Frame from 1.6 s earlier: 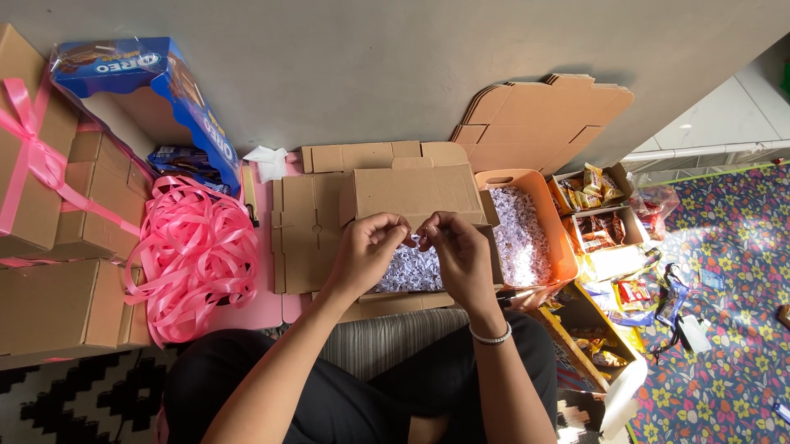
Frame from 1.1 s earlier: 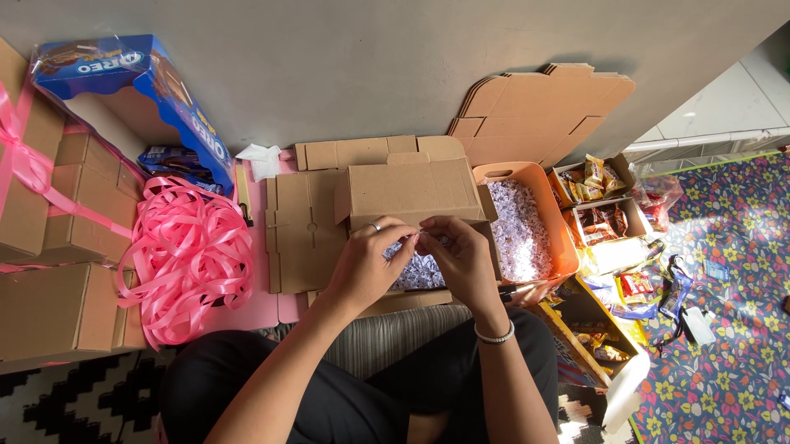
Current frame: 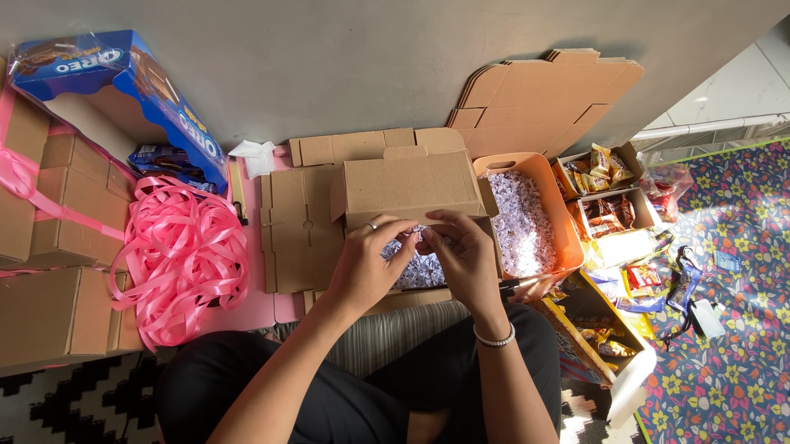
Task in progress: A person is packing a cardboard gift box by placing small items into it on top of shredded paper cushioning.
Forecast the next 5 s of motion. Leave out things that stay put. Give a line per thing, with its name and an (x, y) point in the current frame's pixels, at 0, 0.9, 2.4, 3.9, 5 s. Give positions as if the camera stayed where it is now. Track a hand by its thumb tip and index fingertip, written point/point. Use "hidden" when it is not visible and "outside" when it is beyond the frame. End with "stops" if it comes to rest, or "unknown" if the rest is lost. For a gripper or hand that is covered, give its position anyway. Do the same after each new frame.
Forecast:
left hand: (412, 236)/(418, 228) (399, 234)/(403, 224) (417, 236)/(421, 240) (424, 264)/(425, 250) (416, 254)/(412, 255)
right hand: (428, 233)/(429, 215) (449, 220)/(429, 208) (429, 237)/(424, 230) (497, 249)/(498, 247) (535, 223)/(531, 216)

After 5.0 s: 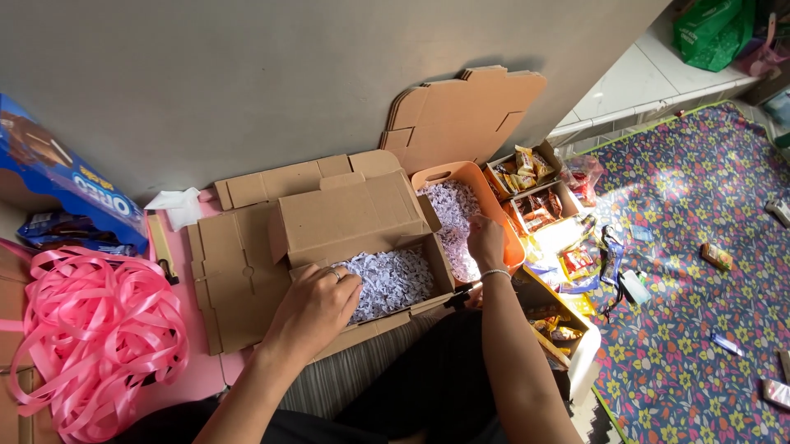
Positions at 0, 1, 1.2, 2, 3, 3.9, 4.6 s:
small clump of shredded paper: hidden (491, 217) (498, 214) (413, 232) (391, 240) (362, 258) (367, 256)
left hand: (358, 286)/(355, 287) (356, 283)/(357, 277) (357, 282)/(357, 276) (389, 276)/(391, 274) (358, 278)/(353, 262) (352, 253)/(361, 245) (356, 271)/(361, 254)
right hand: (473, 226)/(468, 220) (485, 218)/(489, 213) (495, 217)/(493, 206) (415, 226)/(419, 217) (395, 249)/(381, 245) (367, 269)/(343, 271) (371, 270)/(351, 273)

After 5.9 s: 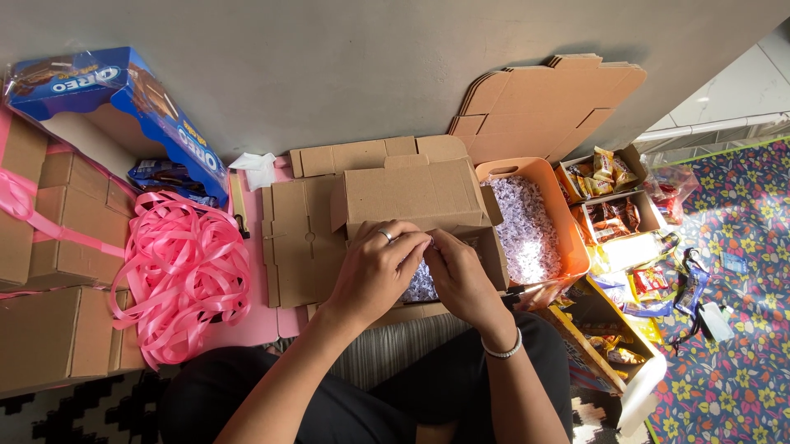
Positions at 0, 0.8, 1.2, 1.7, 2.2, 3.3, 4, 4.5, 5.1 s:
small clump of shredded paper: (428, 238) (427, 241) (432, 233) (433, 233) (449, 227) (443, 232) (434, 238) (430, 242) (422, 244)
left hand: (422, 243)/(429, 240) (417, 238)/(421, 240) (409, 250)/(408, 242) (423, 249)/(425, 246) (403, 258)/(410, 238) (420, 252)/(422, 258) (413, 248)/(419, 242) (415, 244)/(422, 242) (417, 250)/(419, 243)
right hand: (426, 247)/(423, 262) (421, 244)/(421, 264) (433, 241)/(426, 246) (427, 239)/(417, 235) (441, 237)/(432, 228) (441, 232)/(435, 226) (427, 239)/(424, 233) (428, 244)/(420, 236) (422, 254)/(417, 243)

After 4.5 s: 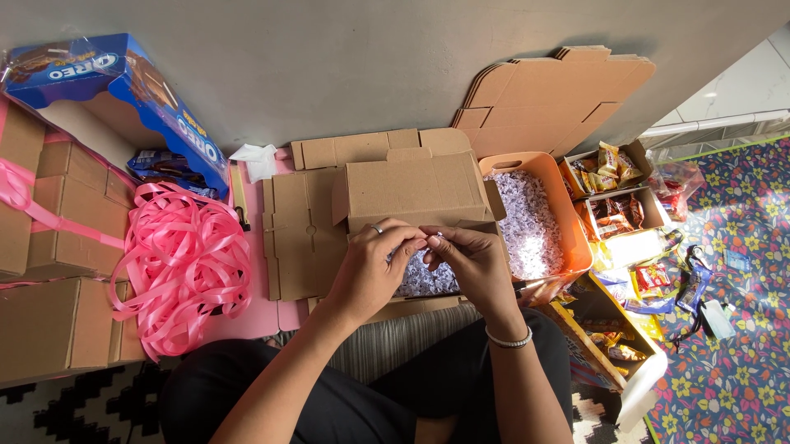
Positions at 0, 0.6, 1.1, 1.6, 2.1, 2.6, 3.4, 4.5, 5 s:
left hand: (418, 239)/(426, 238) (420, 246)/(423, 238) (404, 238)/(404, 241) (406, 251)/(400, 253) (397, 233)/(404, 237) (415, 245)/(419, 245) (411, 243)/(404, 239) (413, 239)/(425, 234) (420, 248)/(422, 235)

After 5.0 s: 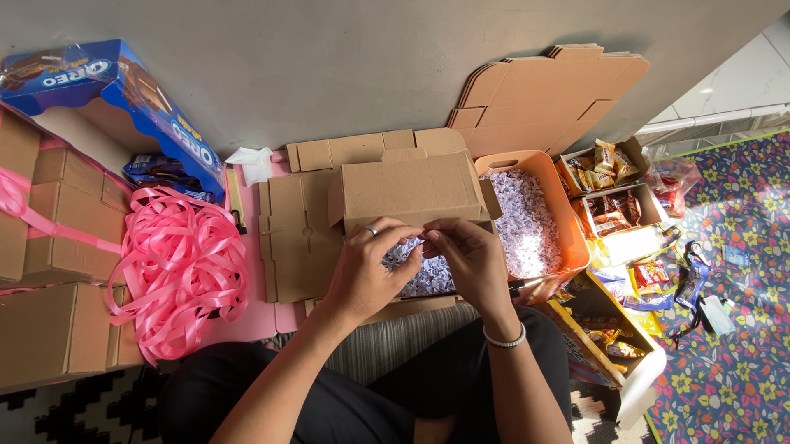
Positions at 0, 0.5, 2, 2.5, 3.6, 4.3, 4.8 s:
left hand: (417, 248)/(419, 235) (416, 245)/(413, 227) (407, 258)/(410, 245) (405, 260)/(408, 247) stops
right hand: (434, 233)/(428, 227) (427, 239)/(420, 207) (507, 241)/(515, 227) (508, 236)/(506, 231) (522, 229)/(517, 228) (504, 238)/(499, 235) (501, 236)/(504, 232)

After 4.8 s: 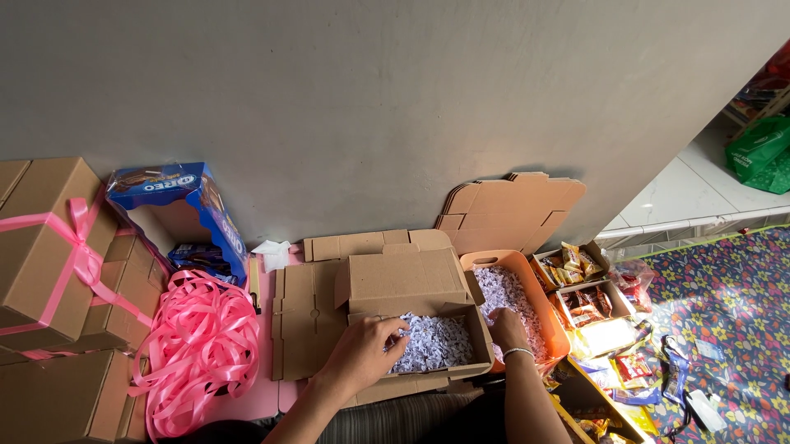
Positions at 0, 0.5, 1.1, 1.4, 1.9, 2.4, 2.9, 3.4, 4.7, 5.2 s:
small clump of shredded paper: hidden hidden (521, 288) (526, 285) (495, 271) (420, 293) (420, 296) (423, 297) (428, 293) (425, 299)
left hand: (403, 339)/(405, 329) (402, 339)/(405, 329) (403, 336)/(407, 329) (404, 334)/(409, 324) (410, 326)/(414, 312) (413, 306)/(412, 292) (412, 302)/(413, 295) (407, 302)/(407, 302) (411, 311)/(413, 314) (415, 306)/(414, 301)
right hand: (486, 323)/(488, 319) (506, 319)/(499, 321) (529, 292)/(525, 282) (539, 285)/(530, 279) (506, 278)/(500, 266) (427, 296)/(422, 282) (421, 297)/(419, 285) (426, 296)/(425, 286) (430, 294)/(428, 283) (423, 301)/(420, 291)

